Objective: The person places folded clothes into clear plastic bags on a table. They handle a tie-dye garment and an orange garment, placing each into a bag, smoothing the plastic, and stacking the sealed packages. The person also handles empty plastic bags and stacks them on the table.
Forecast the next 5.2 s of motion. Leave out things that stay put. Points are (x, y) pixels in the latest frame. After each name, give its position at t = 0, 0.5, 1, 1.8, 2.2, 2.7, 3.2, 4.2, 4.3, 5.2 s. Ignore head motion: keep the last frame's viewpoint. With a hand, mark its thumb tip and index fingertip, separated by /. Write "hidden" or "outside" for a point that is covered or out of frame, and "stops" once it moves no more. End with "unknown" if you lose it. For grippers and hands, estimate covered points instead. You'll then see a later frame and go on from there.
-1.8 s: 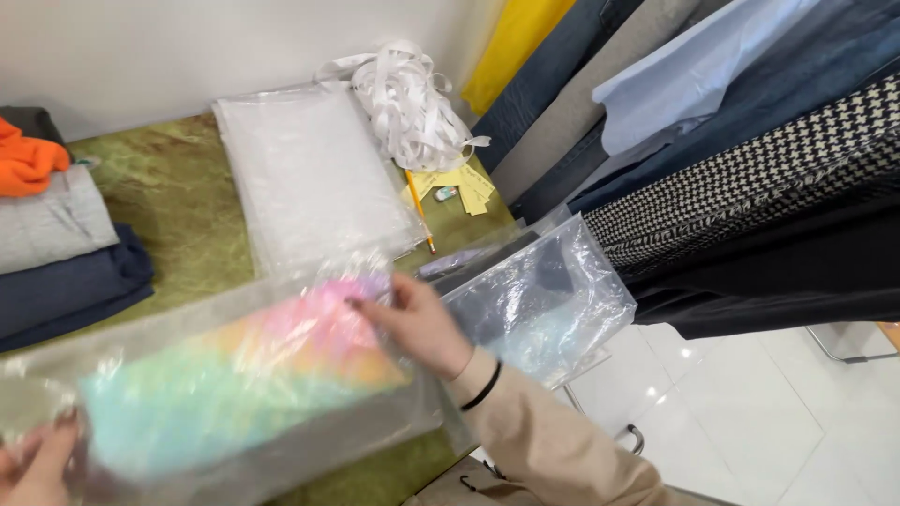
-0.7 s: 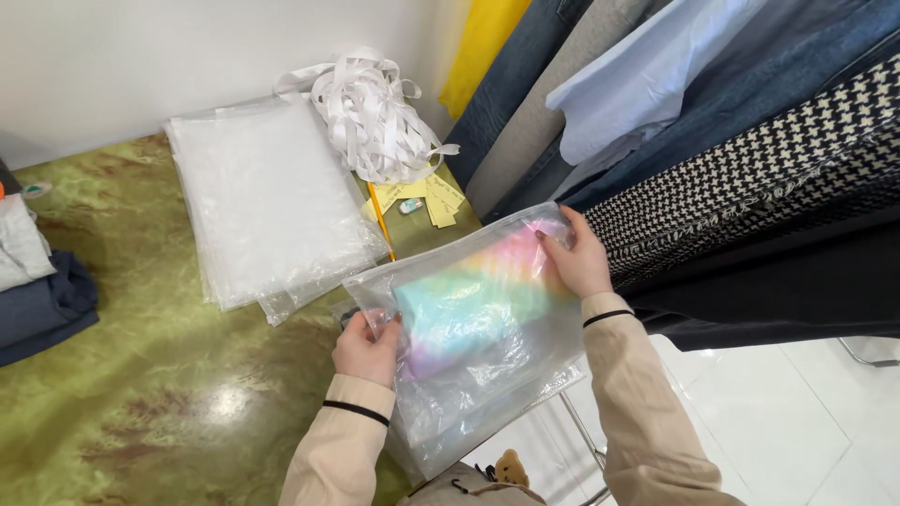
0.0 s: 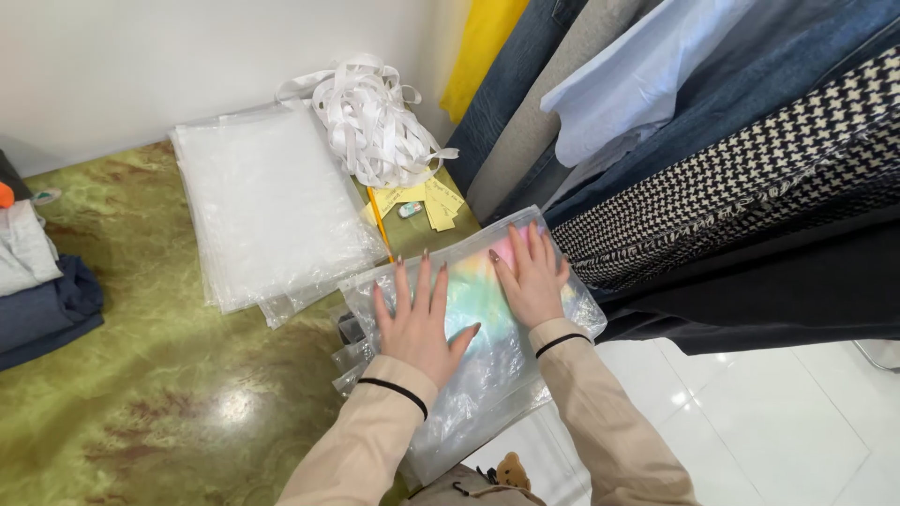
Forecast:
left hand: (477, 322)/(442, 270) (467, 324)/(436, 278) (457, 326)/(433, 285) (453, 325)/(418, 287) (423, 335)/(382, 296) (227, 416)/(174, 399) (103, 473)/(33, 452) (77, 472)/(21, 449) stops
right hand: (493, 256)/(509, 226) (487, 257)/(503, 229) (487, 261)/(500, 234) (493, 275)/(517, 243) (487, 278)/(510, 244) (382, 338)/(404, 278) (182, 336)/(180, 295) (236, 296)/(243, 277) (232, 296)/(235, 281) (231, 305)/(231, 287)

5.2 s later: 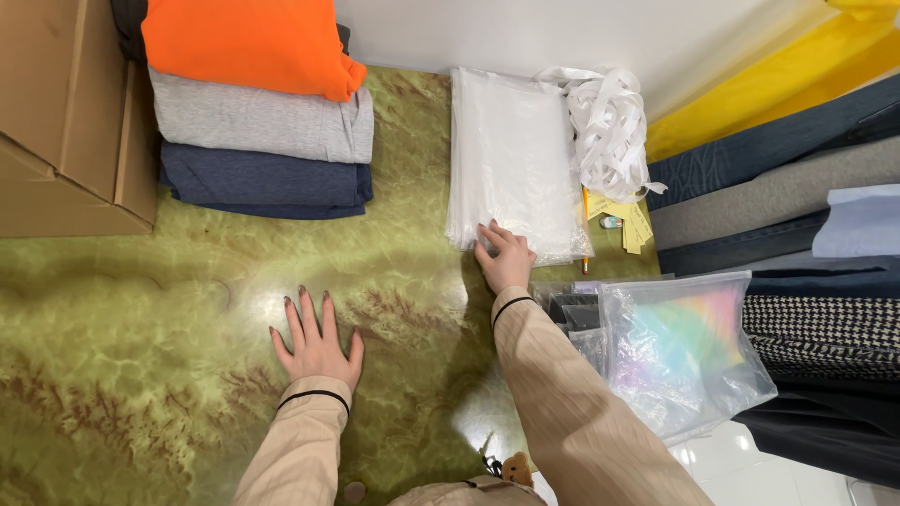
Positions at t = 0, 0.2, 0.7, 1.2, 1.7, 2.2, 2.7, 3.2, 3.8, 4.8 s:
clear plastic zip bag: (515, 166) (515, 166) (515, 166) (515, 166) (515, 167) (517, 160) (513, 119) (369, 285) (354, 336) (430, 292)
left hand: (354, 333)/(329, 296) (354, 333)/(329, 296) (355, 333)/(328, 296) (354, 333)/(329, 296) (354, 333)/(327, 296) (354, 333)/(327, 296) (342, 323)/(328, 300) (253, 309)/(279, 325) (225, 381)/(227, 390) (342, 339)/(351, 362)
right hand: (476, 245)/(480, 230) (481, 244)/(482, 229) (466, 255)/(478, 228) (468, 252)/(478, 229) (474, 249)/(479, 231) (500, 218)/(495, 214) (556, 180)/(549, 168) (303, 460)/(301, 466) (484, 289)/(509, 280) (431, 304)/(455, 268)

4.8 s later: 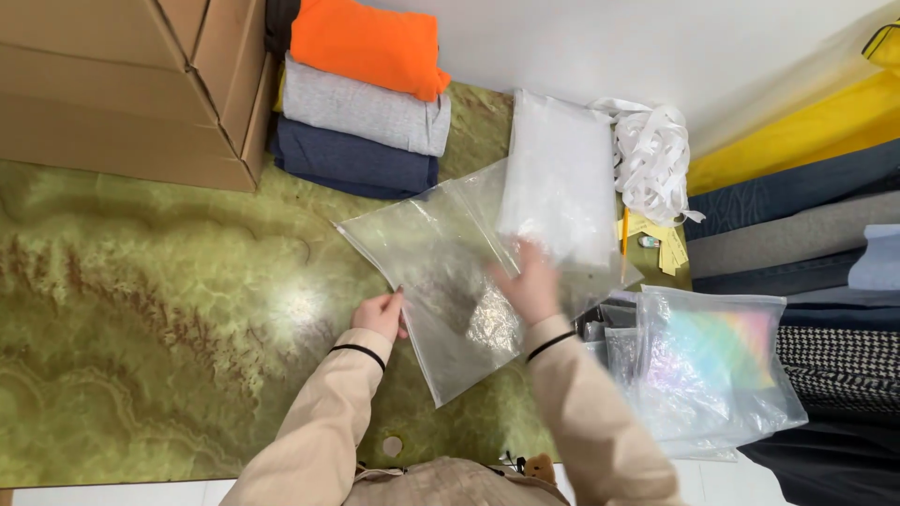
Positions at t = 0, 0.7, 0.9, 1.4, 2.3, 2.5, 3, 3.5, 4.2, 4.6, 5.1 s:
clear plastic zip bag: (478, 274) (478, 274) (477, 274) (478, 275) (478, 271) (480, 272) (481, 272) (492, 252) (492, 222) (492, 218) (487, 247)
folded orange garment: (367, 46) (367, 46) (367, 46) (367, 46) (367, 46) (367, 46) (367, 46) (367, 46) (375, 47) (375, 51) (324, 137)
left hand: (407, 293)/(410, 316) (399, 307)/(409, 315) (400, 309)/(410, 315) (401, 306)/(410, 315) (407, 313)/(411, 319) (405, 324)/(405, 323) (390, 327)/(387, 286) (374, 266)/(382, 255) (378, 51)/outside (373, 55)/(395, 15) (326, 147)/(321, 92)
right hand: (489, 270)/(512, 244) (411, 321)/(412, 310) (414, 321)/(414, 310) (414, 321)/(411, 312) (412, 324)/(412, 316) (407, 321)/(413, 317) (427, 295)/(431, 307) (449, 256)/(463, 284) (425, 247)/(443, 269) (425, 247)/(440, 267) (425, 261)/(440, 279)

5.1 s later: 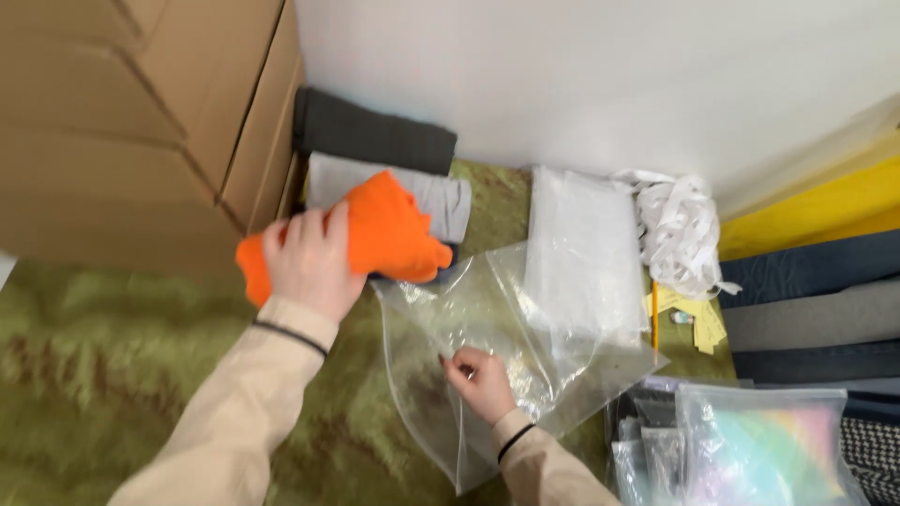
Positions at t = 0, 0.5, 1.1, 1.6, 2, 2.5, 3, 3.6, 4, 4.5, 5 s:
clear plastic zip bag: (509, 351) (509, 364) (513, 364) (513, 362) (512, 367) (512, 366) (512, 382) (494, 382) (492, 376) (511, 375) (515, 374)
folded orange garment: (345, 242) (302, 457) (347, 460) (361, 453) (351, 451) (393, 436) (413, 398) (484, 361) (494, 358) (544, 323) (564, 319)
left hand: (346, 258)/(342, 210) (321, 497)/(289, 434) (375, 505)/(335, 422) (388, 495)/(350, 434) (378, 493)/(325, 442) (417, 474)/(380, 414) (448, 431)/(404, 382) (494, 359)/(461, 342) (520, 368)/(471, 339) (555, 335)/(535, 307) (555, 338)/(555, 308)
right hand: (444, 359)/(460, 379) (443, 388)/(453, 401) (448, 389)/(457, 402) (448, 394)/(456, 402) (448, 392)/(467, 411) (456, 388)/(461, 402) (460, 400)/(467, 420) (399, 454)/(434, 481) (416, 444)/(442, 477) (435, 454)/(456, 495) (441, 452)/(461, 489)

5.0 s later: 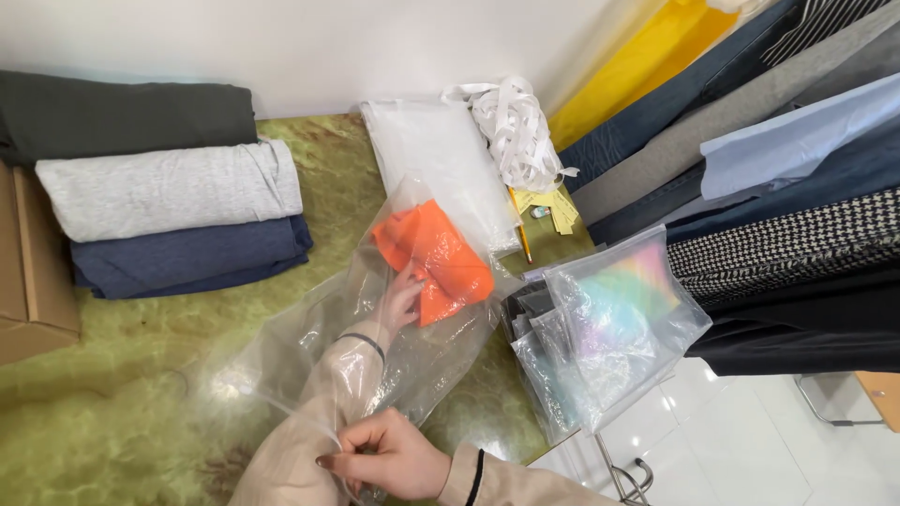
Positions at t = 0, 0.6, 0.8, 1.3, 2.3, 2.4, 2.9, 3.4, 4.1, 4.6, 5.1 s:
clear plastic zip bag: (377, 344) (355, 364) (354, 354) (350, 368) (265, 409) (249, 412) (241, 427) (251, 413) (265, 416) (278, 391) (278, 374)
folded orange garment: (433, 260) (398, 291) (401, 287) (403, 279) (323, 296) (315, 300) (302, 320) (327, 322) (344, 336) (350, 327) (357, 313)
left hand: (425, 284)/(420, 254) (198, 408)/(211, 423) (214, 359)/(212, 362) (204, 346)/(203, 342) outside outside outside outside outside (256, 367)/(222, 335) (257, 356)/(218, 325)
right hand: (319, 462)/(354, 486) (282, 469)/(319, 477) (279, 475)/(297, 478) (169, 358)/(173, 341) (44, 325)/(43, 327) (28, 319)/(30, 319) (1, 345)/(30, 348) (10, 338)/(20, 306) (261, 386)/(257, 335) (260, 365)/(256, 318) (259, 355)/(256, 308)

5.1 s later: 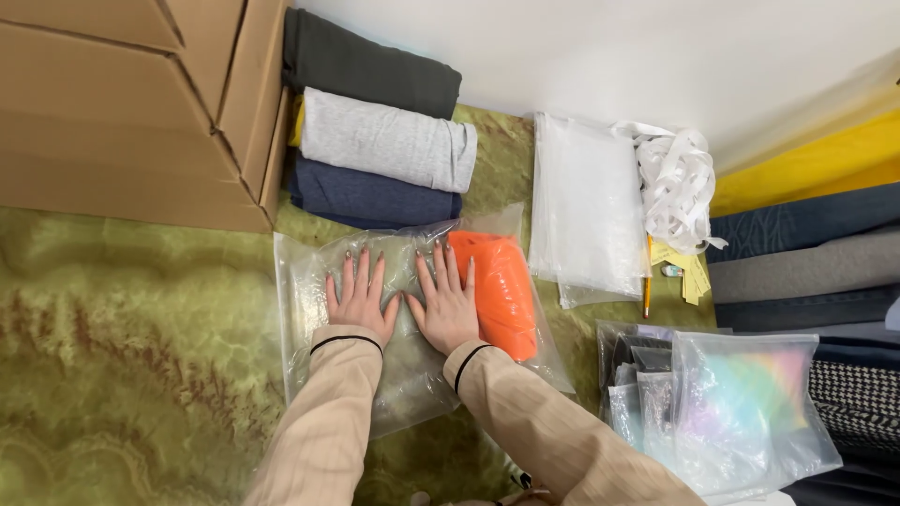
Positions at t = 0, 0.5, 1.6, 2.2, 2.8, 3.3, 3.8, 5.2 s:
clear plastic zip bag: (412, 318) (410, 313) (411, 335) (407, 345) (486, 317) (538, 312) (527, 308) (523, 289)
folded orange garment: (495, 294) (491, 291) (499, 297) (498, 304) (526, 312) (532, 293) (518, 287) (517, 276)
left hand: (398, 295)/(381, 257) (398, 290)/(384, 254) (375, 381)/(351, 342) (297, 387)/(275, 380) (495, 319)/(486, 325) (577, 308)/(572, 297) (531, 271)/(534, 238) (533, 266)/(535, 235)
right hand: (404, 295)/(417, 255) (401, 290)/(412, 254) (420, 380)/(422, 337) (398, 355)/(403, 310) (567, 335)/(551, 321) (636, 329)/(642, 304) (523, 305)/(548, 273) (519, 300)/(541, 270)

